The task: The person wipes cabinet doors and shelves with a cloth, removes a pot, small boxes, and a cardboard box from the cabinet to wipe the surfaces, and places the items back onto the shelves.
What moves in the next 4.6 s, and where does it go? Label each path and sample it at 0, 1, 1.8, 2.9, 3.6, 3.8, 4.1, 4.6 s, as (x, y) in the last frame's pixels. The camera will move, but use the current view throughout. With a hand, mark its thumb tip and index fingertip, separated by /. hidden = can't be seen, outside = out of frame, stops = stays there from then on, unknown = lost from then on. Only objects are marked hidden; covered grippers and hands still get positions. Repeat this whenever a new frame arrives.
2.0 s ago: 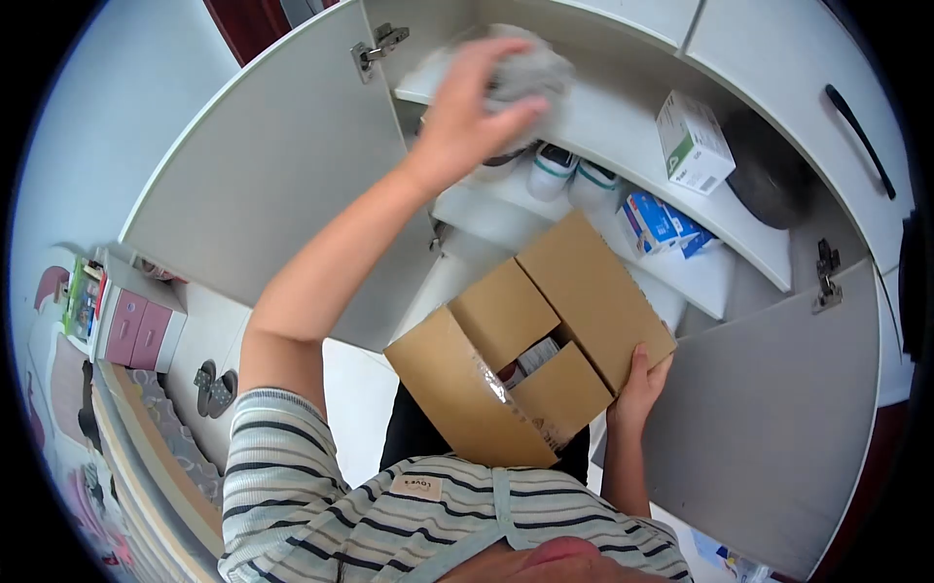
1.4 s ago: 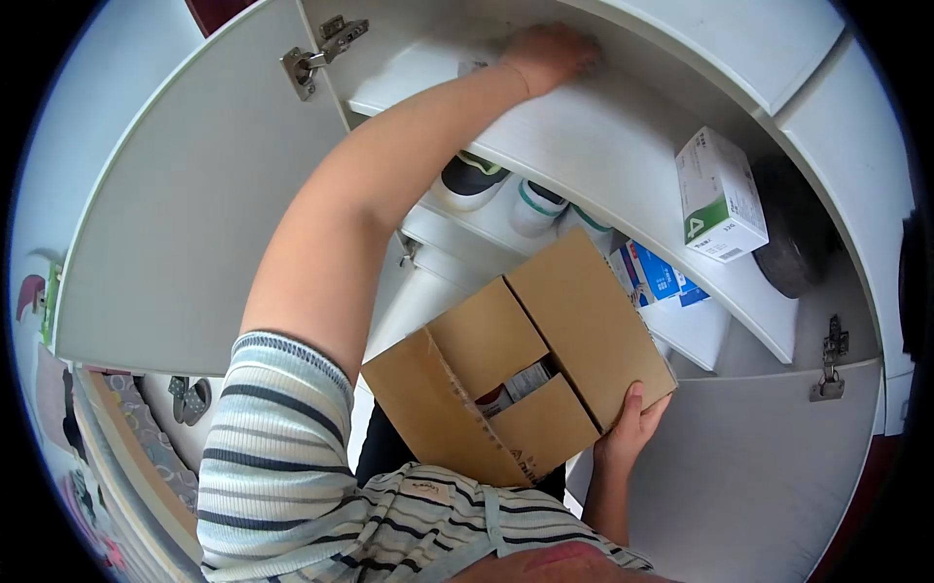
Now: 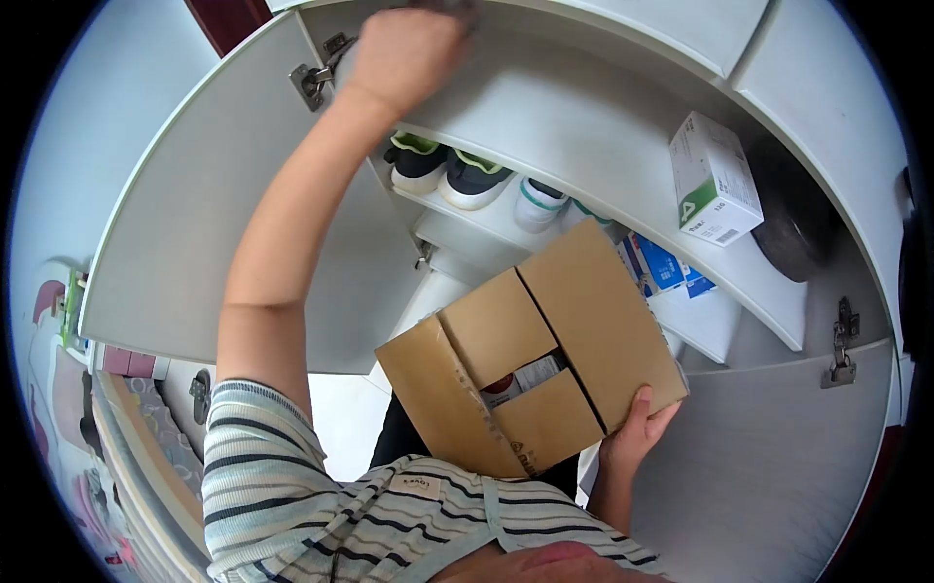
gray cleaning cloth: (445, 17) (469, 84) (530, 206) (361, 431) (366, 444) (356, 455) (352, 456) (363, 448)
brown cardboard box: (531, 357) (537, 371) (522, 381) (484, 413) (495, 344) (488, 361) (443, 357) (392, 333)
left hand: (465, 43)/(455, 20) (453, 39)/(445, 11) (488, 217)/(514, 183) (384, 446)/(357, 376) (373, 435)/(346, 316) (358, 456)/(335, 341) (303, 423)/(345, 352) (301, 369)/(344, 348)
right hand: (647, 387)/(665, 366) (652, 403)/(672, 380) (642, 419)/(665, 393) (646, 454)/(662, 419) (721, 388)/(739, 347) (681, 383)/(710, 350) (689, 336)/(729, 274) (636, 216)/(619, 143)

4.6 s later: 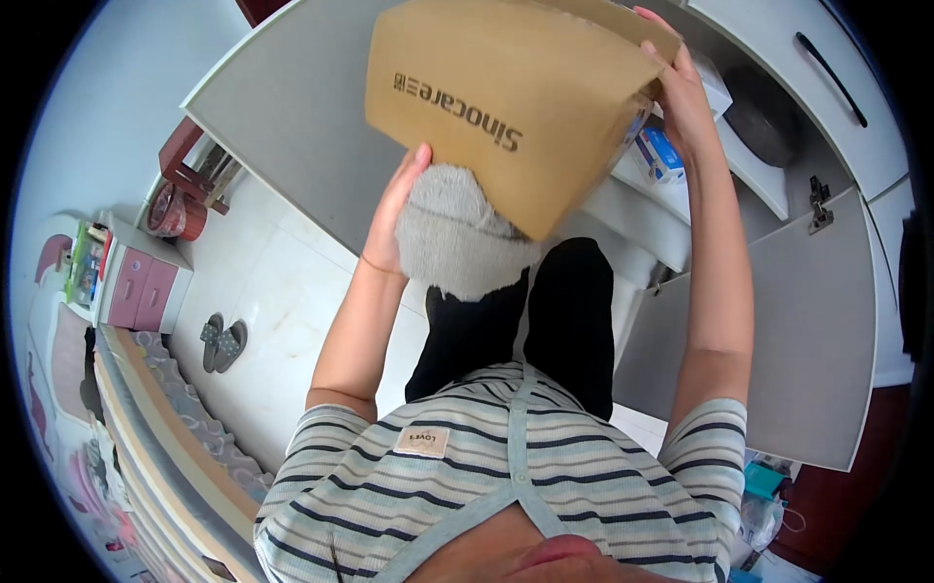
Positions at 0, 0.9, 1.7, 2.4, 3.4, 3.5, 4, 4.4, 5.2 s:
gray cleaning cloth: (460, 236) (484, 130) (524, 110) (512, 44) (497, 91) (495, 94) (489, 134) (510, 169) (503, 188)
brown cardboard box: (514, 105) (556, 44) (579, 30) (534, 3) outside outside outside stops
white and green small box: (714, 87) (714, 87) (714, 87) (714, 87) (714, 87) (714, 87) (695, 81) (658, 53) (607, 12)
left hand: (425, 145)/(459, 138) (450, 47)/(486, 56) (502, 36)/(524, 48) outside (466, 39)/(469, 35) (463, 45)/(467, 40) (447, 90)/(464, 79) (472, 126)/(488, 118) (476, 152)/(486, 145)
right hand: (646, 38)/(633, 20) (671, 18)/outside (660, 20)/outside outside (508, 6)/outside (519, 21)/(506, 8) (697, 101)/(725, 82) (659, 69)/(680, 50) (604, 15)/outside

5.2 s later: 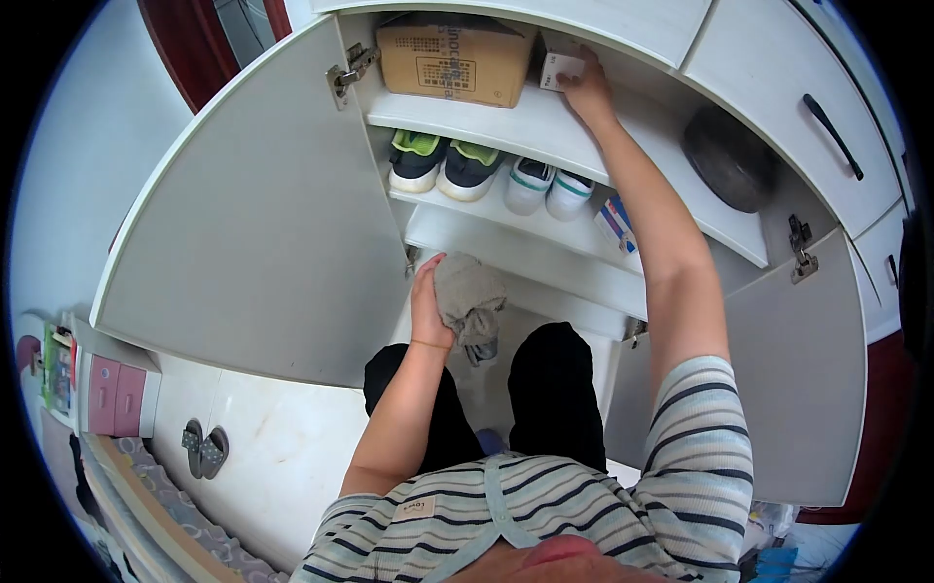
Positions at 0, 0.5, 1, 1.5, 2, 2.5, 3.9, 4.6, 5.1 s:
gray cleaning cloth: (470, 299) (484, 296) (486, 297) (493, 297) (492, 296) (489, 295) (485, 302) (491, 293) (490, 296)
white and green small box: (560, 66) (549, 63) (565, 64) (587, 84) (579, 89) (572, 81) (577, 67) (572, 74) (553, 65)
left hand: (434, 262)/(444, 251) (452, 259)/(462, 248) (453, 259)/(466, 249) (458, 259)/(470, 249) (457, 257)/(468, 247) (454, 257)/(466, 247) (451, 261)/(463, 252) (458, 252)/(469, 245) (455, 255)/(467, 246)
right hand: (558, 71)/(582, 47) (545, 66)/(558, 39) (561, 72)/(585, 47) (627, 68)/(619, 65) (613, 71)/(616, 60) (584, 87)/(603, 57) (619, 151)/(637, 121) (583, 90)/(604, 60) (555, 72)/(578, 52)

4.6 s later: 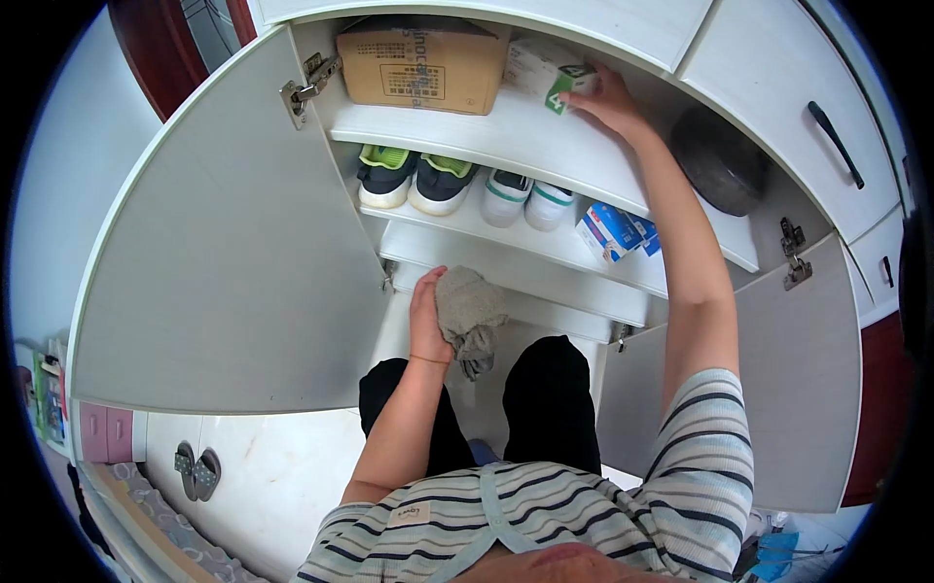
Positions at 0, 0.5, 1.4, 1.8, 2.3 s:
white and green small box: (550, 74) (530, 65) stops
blue and white small box: (607, 232) (607, 232) (613, 232) (600, 230) (603, 279)
right hand: (562, 92)/(584, 59) (532, 73)/(557, 51) (609, 248)/(665, 226) (600, 251)/(635, 225) (600, 304)/(636, 276)

